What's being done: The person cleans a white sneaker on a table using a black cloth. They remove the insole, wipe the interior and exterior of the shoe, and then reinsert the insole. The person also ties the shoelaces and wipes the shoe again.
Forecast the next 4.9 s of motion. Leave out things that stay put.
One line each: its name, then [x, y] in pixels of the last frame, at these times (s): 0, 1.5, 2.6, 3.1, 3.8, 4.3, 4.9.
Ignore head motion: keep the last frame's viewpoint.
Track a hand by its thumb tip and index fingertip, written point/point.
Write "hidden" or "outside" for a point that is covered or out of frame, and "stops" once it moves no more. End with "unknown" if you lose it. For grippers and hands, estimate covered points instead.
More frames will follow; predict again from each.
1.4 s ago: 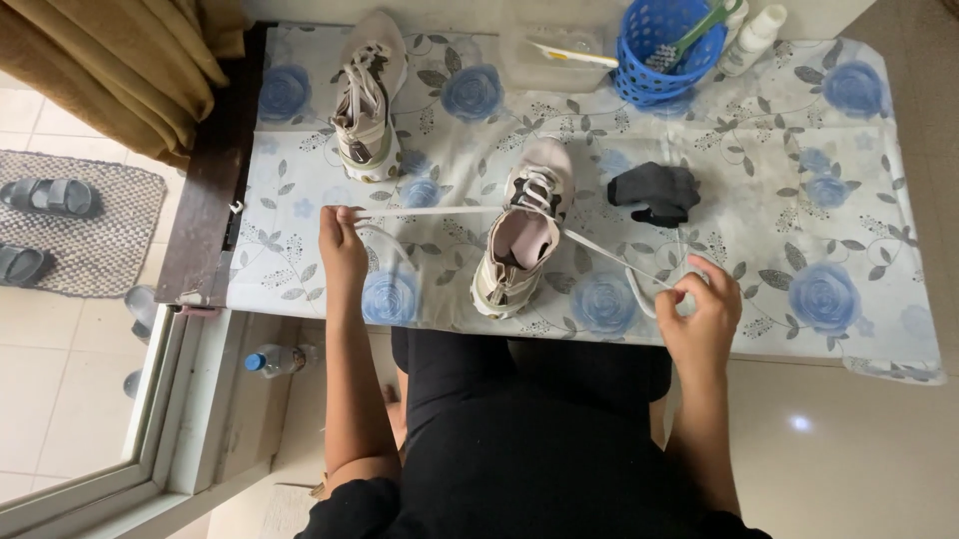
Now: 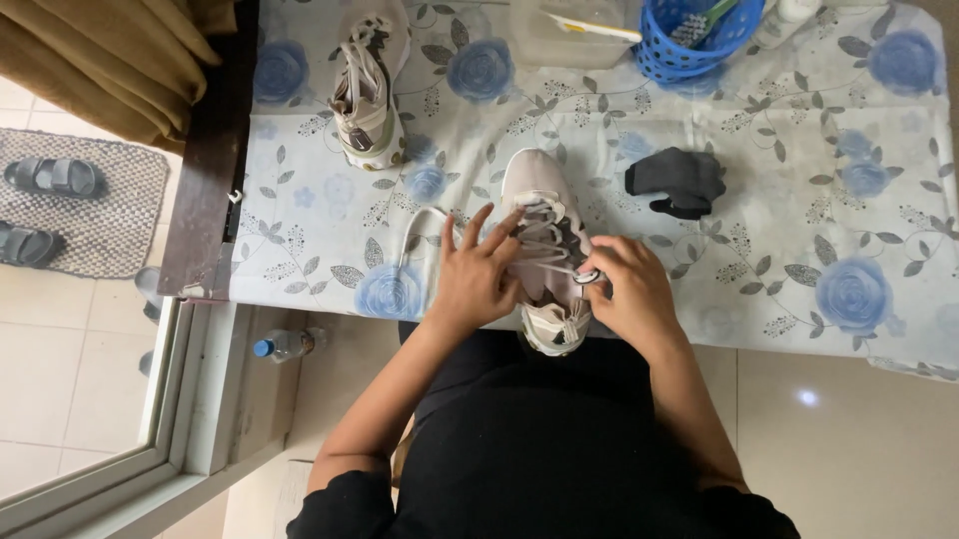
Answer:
left hand: [507, 278]/[513, 256] [492, 250]/[517, 222] [558, 241]/[549, 230] [540, 244]/[539, 235] [555, 248]/[554, 240] [517, 253]/[501, 214] [424, 245]/[417, 285]
right hand: [599, 286]/[589, 276] [549, 234]/[549, 229] [566, 201]/[562, 193] [567, 211]/[560, 203] [565, 197]/[564, 191] [571, 250]/[583, 228] [648, 275]/[664, 302]

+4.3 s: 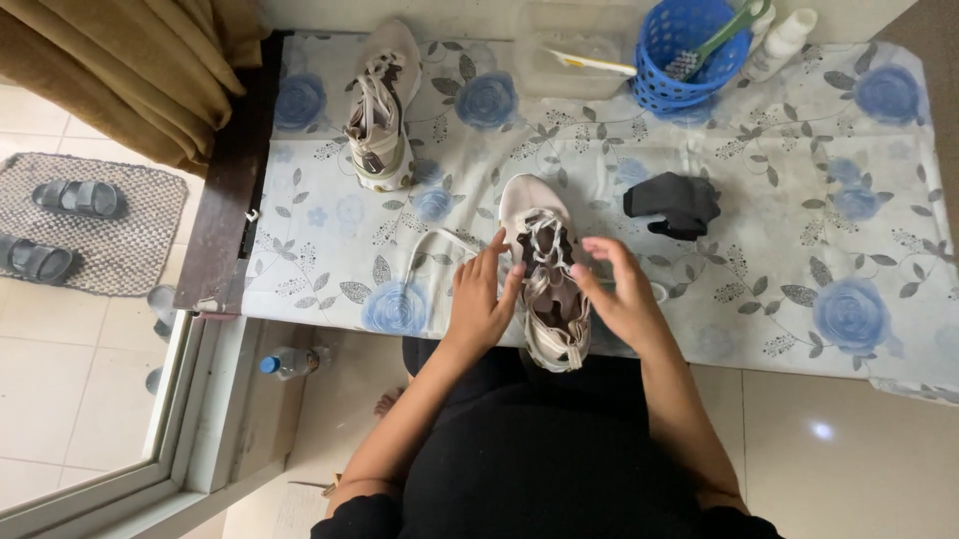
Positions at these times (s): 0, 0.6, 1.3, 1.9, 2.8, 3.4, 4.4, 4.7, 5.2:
left hand: [519, 270]/[504, 233] [431, 262]/[424, 299] [514, 300]/[517, 254] [516, 285]/[546, 259] [560, 282]/[560, 267] [543, 284]/[551, 265] [529, 300]/[550, 264] [559, 332]/[547, 267] [510, 247]/[521, 225]
right hand: [571, 267]/[582, 248] [645, 292]/[662, 318] [594, 285]/[609, 229] [589, 278]/[595, 228] [581, 298]/[608, 290] [545, 299]/[577, 294] [565, 293]/[560, 279] [568, 316]/[575, 308] [572, 299]/[559, 286]

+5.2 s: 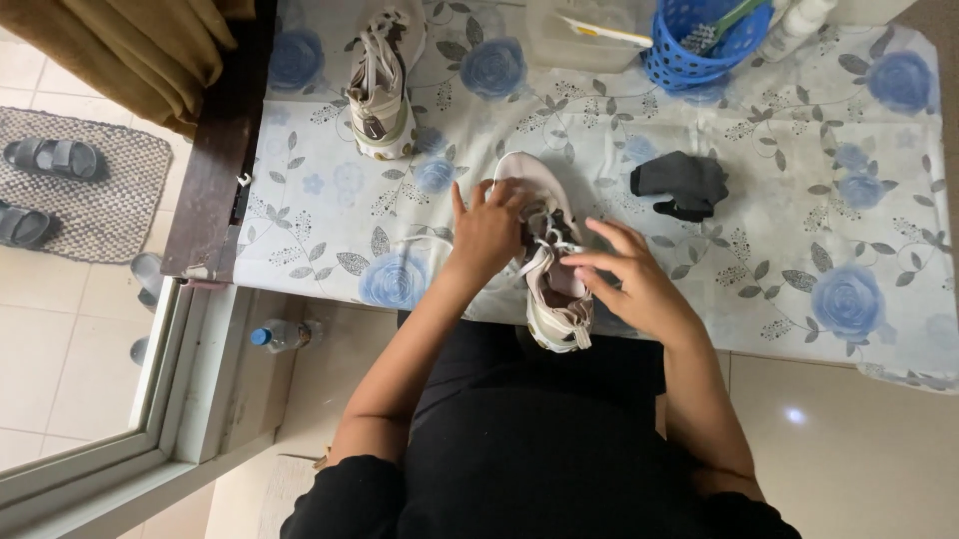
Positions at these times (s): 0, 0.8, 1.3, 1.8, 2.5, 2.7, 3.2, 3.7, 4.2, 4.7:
black cloth: [680, 183] [644, 140] [544, 157] [539, 145] [594, 134] [555, 163] [611, 112] [591, 118] [596, 265] [591, 193]
left hand: [514, 223]/[527, 201] [576, 315]/[520, 220] [534, 296]/[506, 227] [536, 285]/[516, 211] [525, 279]/[485, 221] [527, 278]/[480, 221] [524, 278]/[477, 222] [525, 278]/[485, 225] [527, 279]/[496, 230] [531, 280]/[500, 230]
right hand: [580, 277]/[567, 263] [647, 148]/[659, 136] [550, 177]/[550, 154] [534, 163]/[533, 145] [588, 149]/[602, 137] [554, 179]/[564, 164] [603, 107]/[621, 105] [581, 110]/[600, 101] [581, 258]/[590, 256] [581, 188]/[590, 170]

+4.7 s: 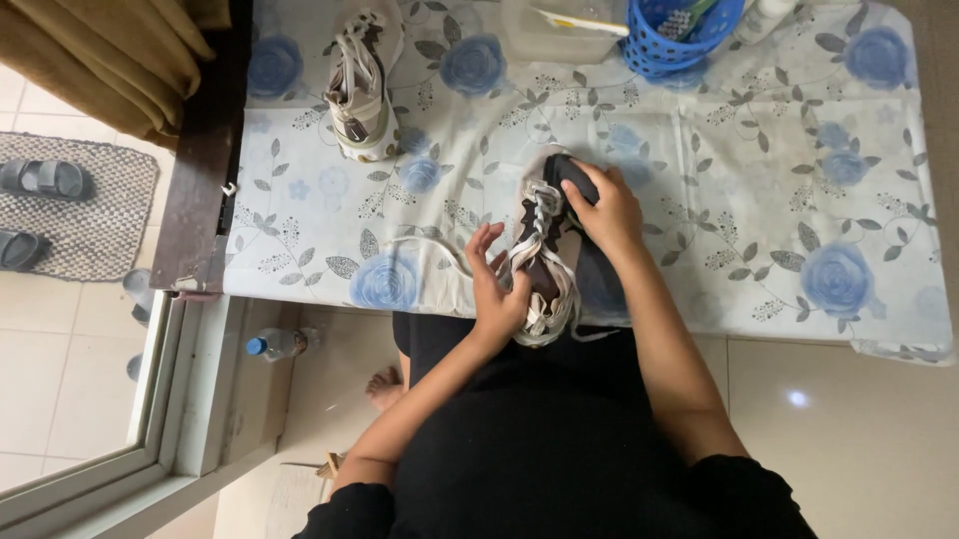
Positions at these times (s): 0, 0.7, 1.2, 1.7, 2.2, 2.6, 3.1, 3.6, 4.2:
white lace-up sneaker: [550, 243] [552, 234] [554, 237] [555, 230] [560, 178] [566, 170] stops
black cloth: [575, 186] [632, 187] [528, 215] [523, 179] [648, 113] [636, 194] [635, 248] [705, 237] [705, 237]
left hand: [520, 274]/[487, 227] [531, 255]/[486, 204] [583, 312]/[516, 281] [574, 303]/[514, 266] [585, 259]/[522, 212] [591, 267]/[514, 194] [499, 228]/[494, 241] [522, 244]/[523, 238] [545, 194]/[538, 174]
right hand: [565, 182]/[573, 163] [623, 182]/[632, 154] [528, 219]/[534, 199] [522, 181]/[528, 162] [647, 92]/[660, 70] [640, 178]/[653, 160] [625, 239]/[638, 223] [584, 256]/[600, 237] [780, 211]/[786, 186]

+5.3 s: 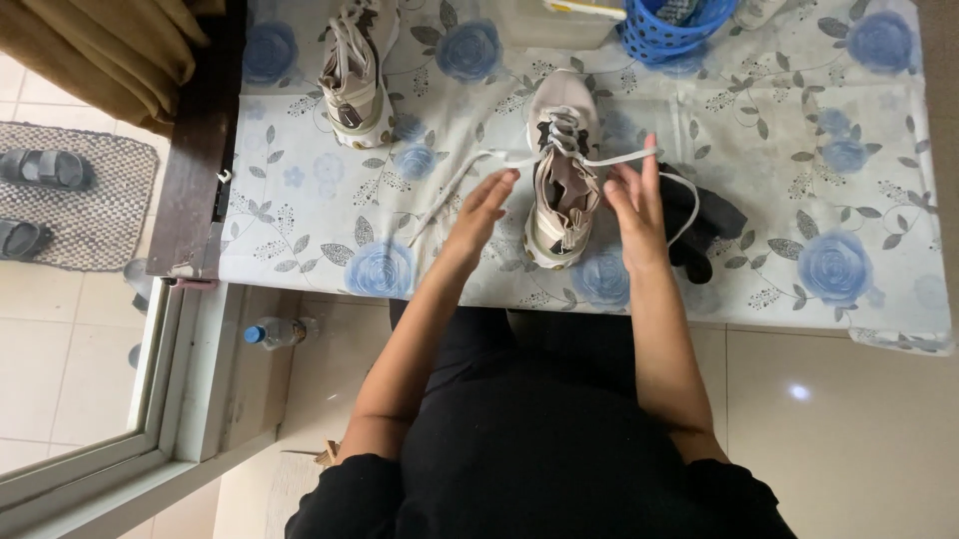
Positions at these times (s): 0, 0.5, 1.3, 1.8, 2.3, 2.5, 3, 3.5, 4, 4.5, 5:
white lace-up sneaker: [562, 168] [564, 169] [561, 174] [560, 174] [561, 174] [559, 175] [562, 172] [561, 172] [562, 172] [547, 198] [547, 199]
left hand: [510, 174]/[517, 172] [541, 155]/[551, 160] [576, 143]/[573, 159] [575, 164]/[580, 166] [570, 153]/[575, 156] [577, 150]/[554, 164] [466, 126]/[495, 148] [404, 136]/[444, 165] [563, 192]/[544, 161] [512, 208]/[510, 205] [527, 222]/[516, 213]
right hand: [609, 180]/[656, 136] [642, 170]/[646, 135] [596, 149]/[584, 149] [587, 154]/[590, 133] [583, 149]/[590, 148] [607, 143]/[604, 145] [686, 123]/[684, 147] [771, 116]/[763, 107] [584, 173]/[588, 168] [590, 210]/[596, 205] [586, 219]/[592, 215]

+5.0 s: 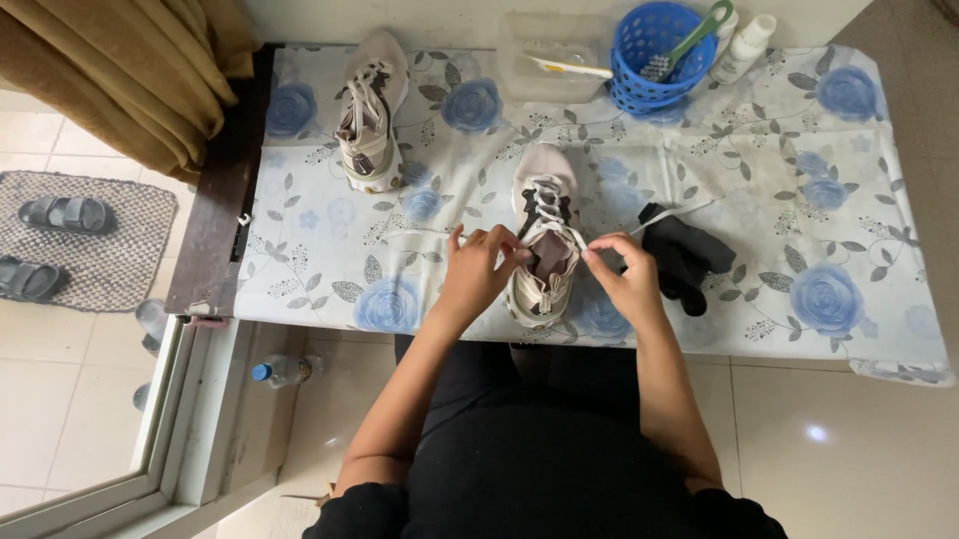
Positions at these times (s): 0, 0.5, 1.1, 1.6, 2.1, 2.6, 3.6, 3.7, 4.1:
left hand: [527, 256]/[517, 248] [492, 224]/[492, 243] [469, 205]/[487, 223] [551, 244]/[569, 236] [548, 226]/[560, 237] [570, 249]/[553, 253] [555, 237]/[546, 234] [550, 234]/[541, 232] [511, 232]/[502, 235]
right hand: [582, 253]/[587, 249] [591, 259]/[595, 264] [645, 239]/[632, 243] [561, 248]/[568, 237] [546, 254]/[548, 244] [576, 242]/[576, 206] [575, 230]/[573, 231] [578, 227]/[574, 230] [592, 230]/[592, 230]

